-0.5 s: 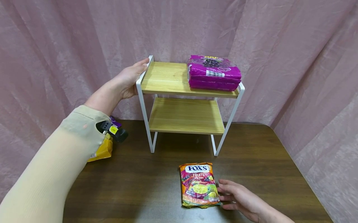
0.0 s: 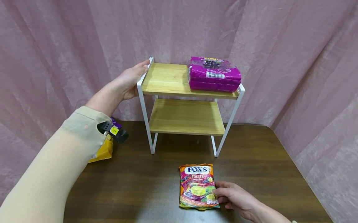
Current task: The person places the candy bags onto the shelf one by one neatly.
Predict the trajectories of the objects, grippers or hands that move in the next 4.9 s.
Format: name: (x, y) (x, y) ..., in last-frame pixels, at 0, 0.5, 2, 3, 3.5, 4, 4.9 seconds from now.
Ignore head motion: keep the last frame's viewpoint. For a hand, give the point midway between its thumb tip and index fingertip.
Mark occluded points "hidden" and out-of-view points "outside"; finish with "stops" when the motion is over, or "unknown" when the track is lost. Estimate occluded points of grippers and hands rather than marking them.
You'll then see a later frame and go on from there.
orange and pink Fox's Fruits candy bag: (198, 187) (198, 186) (199, 186) (200, 182) (200, 174) (201, 168) (196, 155)
right hand: (211, 186) (207, 188) (208, 183) (208, 178) (209, 169) (209, 163) (205, 151)

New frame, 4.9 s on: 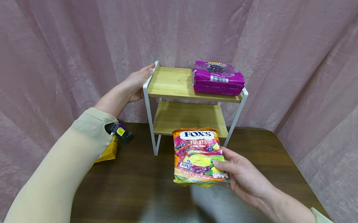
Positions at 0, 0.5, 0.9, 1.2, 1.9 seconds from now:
orange and pink Fox's Fruits candy bag: (199, 157) (195, 147) (191, 139) (186, 130) (174, 109)
right hand: (208, 153) (204, 143) (201, 135) (198, 126) (189, 105)

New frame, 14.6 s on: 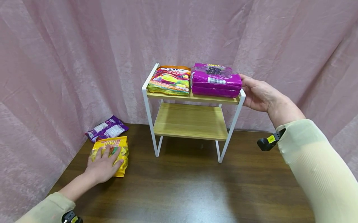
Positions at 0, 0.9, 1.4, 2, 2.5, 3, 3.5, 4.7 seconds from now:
yellow mango gummy bag: (109, 157) (111, 159) (112, 161) (119, 167) (126, 175) (134, 180) (142, 183) (177, 188)
left hand: (122, 154) (116, 156) (117, 160) (123, 167) (130, 175) (138, 181) (147, 184) (185, 189)

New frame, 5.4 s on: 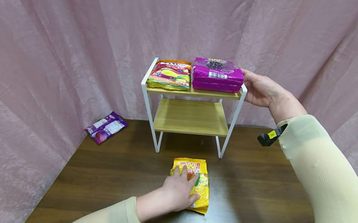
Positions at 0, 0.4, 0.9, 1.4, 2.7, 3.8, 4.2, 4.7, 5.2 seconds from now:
yellow mango gummy bag: (190, 184) (196, 183) stops
left hand: (198, 185) (204, 185) (190, 166) (172, 170) (183, 175) (185, 168) (184, 170) (182, 172) (181, 172)

